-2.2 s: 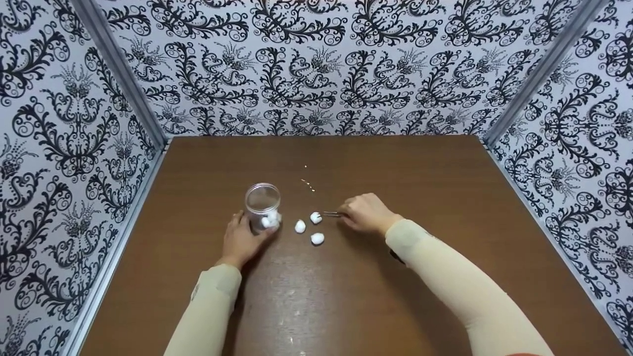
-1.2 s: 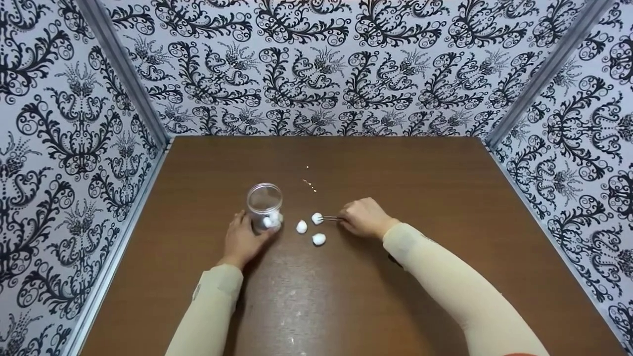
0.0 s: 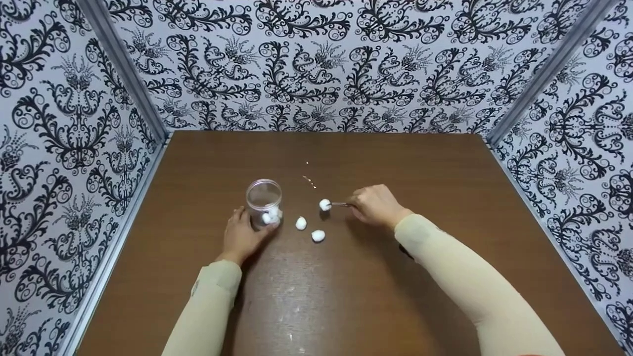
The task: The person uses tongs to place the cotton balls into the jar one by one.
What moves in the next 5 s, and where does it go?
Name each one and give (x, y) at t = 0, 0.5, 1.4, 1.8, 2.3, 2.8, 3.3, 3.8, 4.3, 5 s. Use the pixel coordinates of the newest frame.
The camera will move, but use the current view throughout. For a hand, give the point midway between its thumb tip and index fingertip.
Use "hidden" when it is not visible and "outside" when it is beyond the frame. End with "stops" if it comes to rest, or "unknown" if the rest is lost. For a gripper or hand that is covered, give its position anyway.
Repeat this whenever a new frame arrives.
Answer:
small metal tongs: (342, 204) (332, 198) (289, 190) (292, 192) (327, 206) (341, 225) (343, 229) (338, 232) stops
white cotton ball: (324, 205) (314, 198) (270, 191) hidden hidden hidden hidden hidden hidden hidden
right hand: (353, 209) (344, 201) (303, 194) (306, 196) (336, 209) (352, 229) (355, 234) (352, 237) stops

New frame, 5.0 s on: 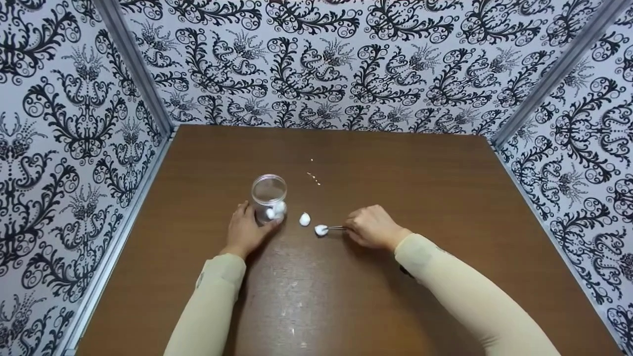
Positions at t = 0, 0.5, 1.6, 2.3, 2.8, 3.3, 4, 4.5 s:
small metal tongs: (338, 228) (345, 218) (299, 181) (309, 183) (333, 199) (332, 211) (322, 220) (323, 219)
white cotton ball: (320, 229) (327, 220) (280, 184) hidden hidden hidden hidden hidden
right hand: (352, 233) (357, 223) (310, 184) (318, 186) (343, 203) (343, 217) (338, 224) (337, 225)

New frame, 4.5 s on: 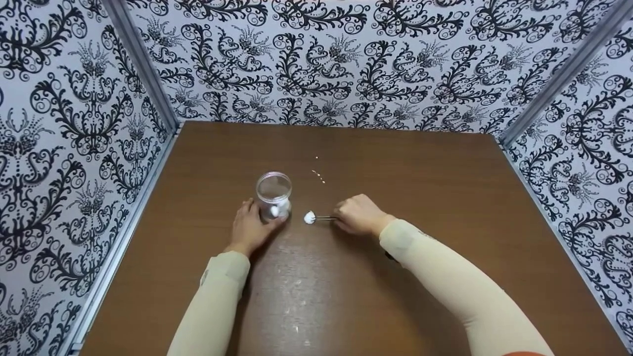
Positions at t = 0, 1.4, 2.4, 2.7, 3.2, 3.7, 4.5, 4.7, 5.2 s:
small metal tongs: (327, 218) (344, 199) (301, 184) (303, 185) (331, 181) (357, 197) (358, 213) (356, 212) (352, 215)
white cotton ball: (310, 218) (325, 198) (282, 184) (282, 193) stops
right hand: (341, 223) (356, 203) (314, 187) (315, 189) (341, 186) (367, 203) (367, 220) (364, 221) (362, 224)

